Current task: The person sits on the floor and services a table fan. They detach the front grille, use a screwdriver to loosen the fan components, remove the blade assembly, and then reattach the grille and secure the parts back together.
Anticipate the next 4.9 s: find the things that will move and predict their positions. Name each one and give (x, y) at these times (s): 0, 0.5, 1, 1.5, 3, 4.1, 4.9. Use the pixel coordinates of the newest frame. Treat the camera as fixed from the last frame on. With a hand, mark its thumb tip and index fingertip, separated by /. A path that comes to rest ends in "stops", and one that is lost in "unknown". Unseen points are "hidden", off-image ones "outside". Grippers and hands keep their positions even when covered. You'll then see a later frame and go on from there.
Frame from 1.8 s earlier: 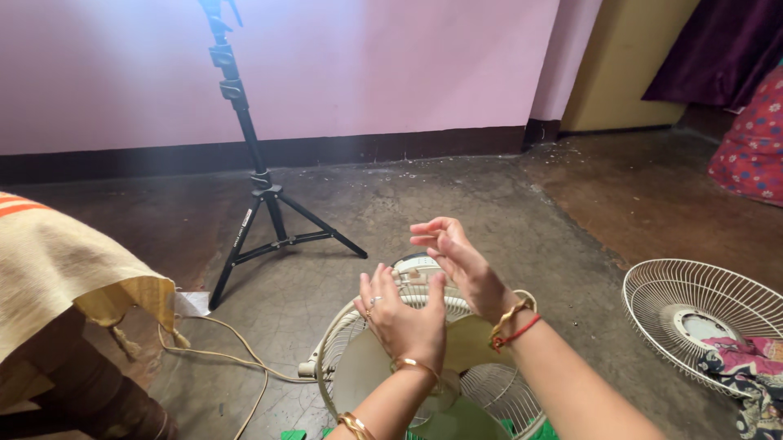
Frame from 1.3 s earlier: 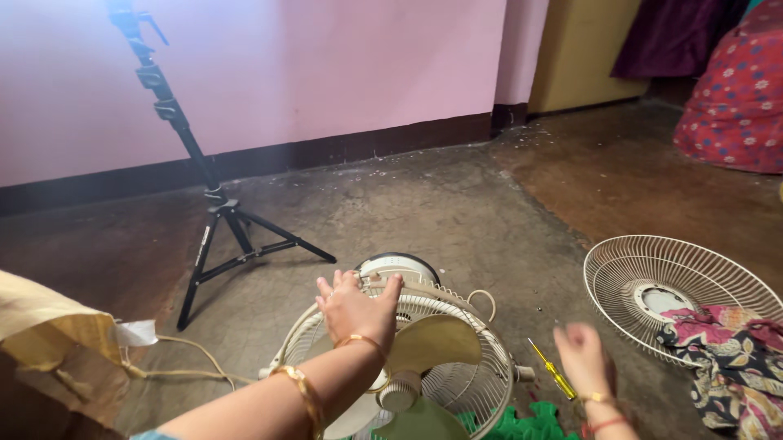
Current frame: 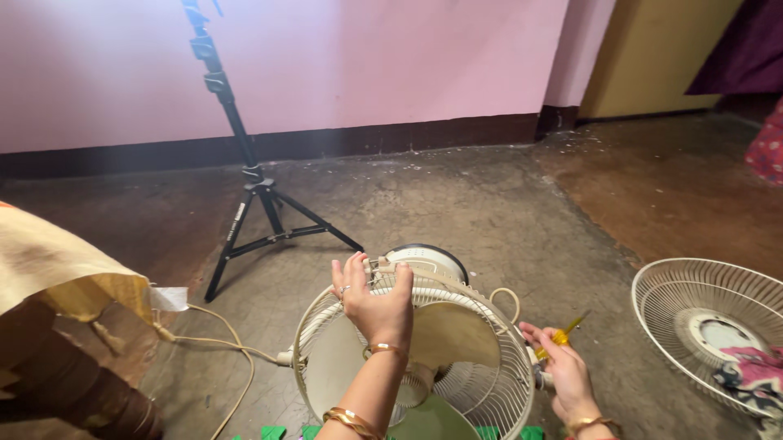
yellow-handled screwdriver: (559, 337) (550, 366) (567, 344) (465, 280) (439, 270) (457, 269) (455, 264)
left hand: (403, 266)/(368, 255) (392, 261)/(370, 247) (403, 270)/(379, 254) (420, 278)/(393, 259) (417, 271)/(391, 252) (433, 269)/(394, 241) (433, 270)/(401, 243)
right hand: (537, 327)/(531, 327) (527, 360)/(525, 357) (546, 348)/(549, 339) (479, 289)/(476, 271) (453, 281)/(447, 267) (455, 263)/(456, 275) (454, 260)/(460, 272)

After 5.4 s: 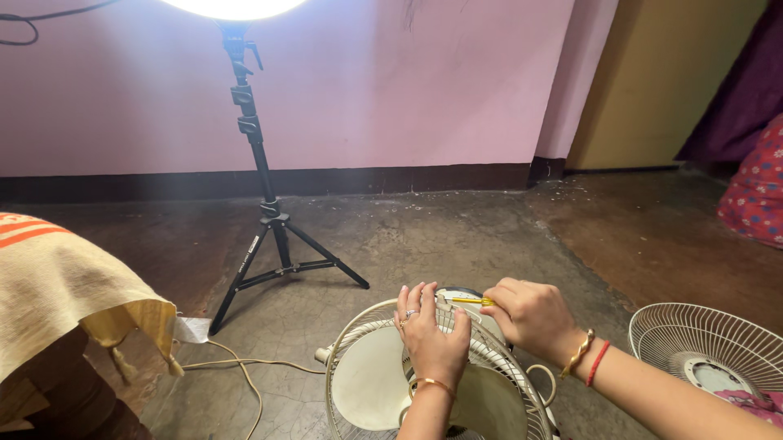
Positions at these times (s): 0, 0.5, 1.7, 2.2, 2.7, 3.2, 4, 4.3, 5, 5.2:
yellow-handled screwdriver: (481, 301) (479, 309) (492, 314) (483, 311) (483, 311) (484, 309) (485, 311) (497, 313) (500, 316) (500, 308)
left hand: (459, 311)/(435, 285) (459, 312)/(437, 288) (468, 314)/(420, 282) (467, 313)/(424, 286) (469, 314)/(428, 288) (469, 313)/(426, 288) (473, 313)/(429, 289) stops
right hand: (486, 309)/(490, 302) (485, 318)/(493, 308) (493, 322)/(503, 310) (492, 312)/(494, 314) (494, 312)/(494, 317) (491, 313)/(493, 308) (495, 316)/(498, 319) (497, 322)/(507, 312) (497, 308)/(501, 321) (500, 319)/(508, 306)

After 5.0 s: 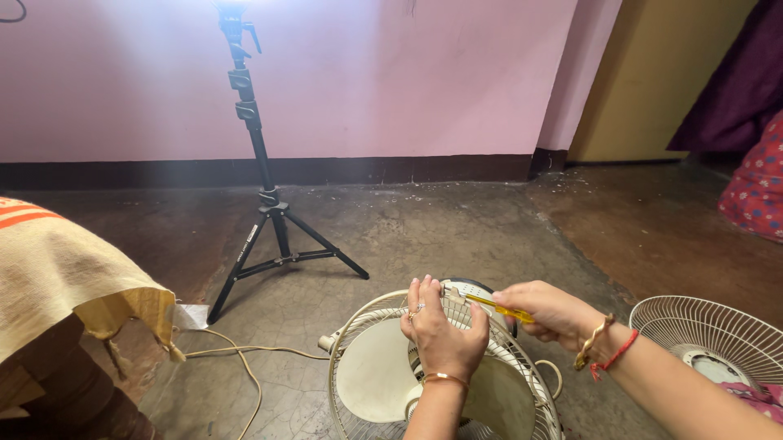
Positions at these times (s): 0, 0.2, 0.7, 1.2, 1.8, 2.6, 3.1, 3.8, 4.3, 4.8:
yellow-handled screwdriver: (502, 308) (501, 300) (487, 295) (500, 294) (499, 304) (489, 303) (502, 295) (484, 302) (502, 358) (496, 352)
white table fan: (444, 380) (444, 381) (444, 380) (446, 380) (445, 378) (444, 377) (445, 378) (443, 377) (427, 378) (427, 377)
left hand: (475, 307)/(438, 282) (477, 308)/(435, 282) (474, 305)/(435, 281) (476, 307)/(438, 282) (476, 306)/(438, 281) (475, 306)/(436, 283) (479, 309)/(444, 284) (464, 300)/(428, 279) (418, 287)/(388, 276) (370, 289)/(363, 271)
right hand: (499, 300)/(503, 313) (502, 310)/(509, 298) (496, 295)/(500, 299) (507, 306)/(506, 293) (500, 294)/(503, 307) (499, 301)/(496, 308) (513, 304)/(511, 290) (495, 306)/(495, 315) (473, 368)/(498, 344) (473, 364)/(489, 337)

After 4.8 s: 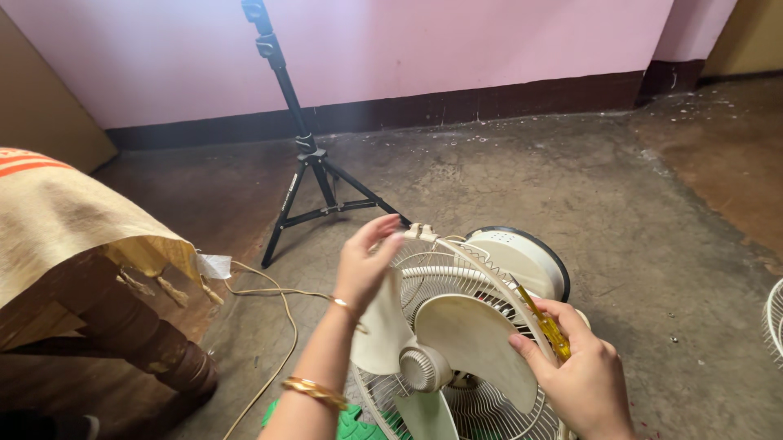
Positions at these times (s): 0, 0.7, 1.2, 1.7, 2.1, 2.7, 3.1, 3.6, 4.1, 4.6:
yellow-handled screwdriver: (544, 323) (550, 328) (557, 331) (555, 329) (557, 331) (554, 331) (576, 342) (622, 359) (689, 391) hidden
white table fan: (455, 341) (452, 343) (451, 348) (450, 347) (449, 347) (450, 343) (457, 344) (475, 348) (477, 358) (467, 348)
left hand: (398, 241)/(394, 221) (367, 271)/(368, 263) (361, 274)/(369, 264) (364, 265)/(362, 267) (362, 265)/(368, 263) (345, 263)/(349, 261) (249, 308)/(248, 285) (207, 337)/(202, 307) (349, 290)/(355, 265) (371, 269)/(369, 262)
right hand: (512, 334)/(537, 303) (519, 341)/(545, 309) (525, 343)/(549, 311) (522, 341)/(547, 310) (525, 343)/(550, 311) (522, 341)/(547, 307) (544, 337)/(573, 320) (586, 345)/(615, 330) (672, 380)/(664, 371) (616, 424)/(625, 399)

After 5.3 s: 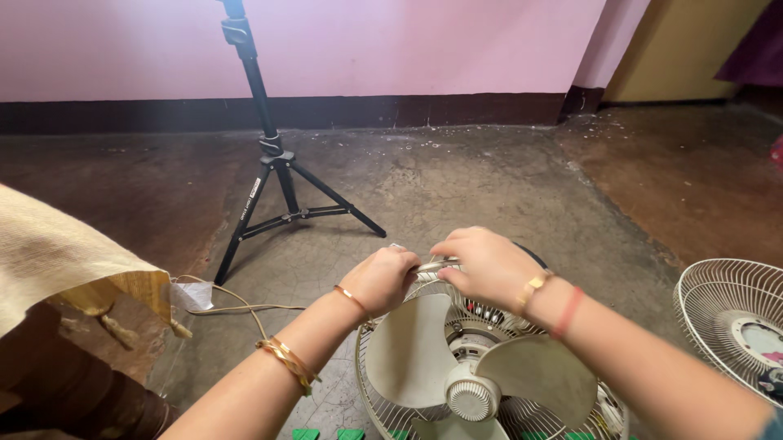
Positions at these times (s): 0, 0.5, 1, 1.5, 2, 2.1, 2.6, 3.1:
white table fan: (485, 364) (494, 368) (493, 368) (488, 370) (484, 365) (481, 364) (461, 361) (460, 361)
left hand: (412, 276)/(415, 274) (434, 277)/(435, 268) (425, 276)/(427, 270) (410, 282)/(420, 268) (377, 300)/(376, 300) (368, 304)/(367, 303) (346, 319)/(346, 306) (357, 297)/(360, 291)
right hand: (445, 270)/(441, 254) (454, 277)/(451, 272) (447, 276)/(452, 267) (431, 272)/(439, 264) (428, 269)/(428, 267) (420, 268)/(420, 266) (384, 261)/(385, 262) (387, 260)/(387, 260)

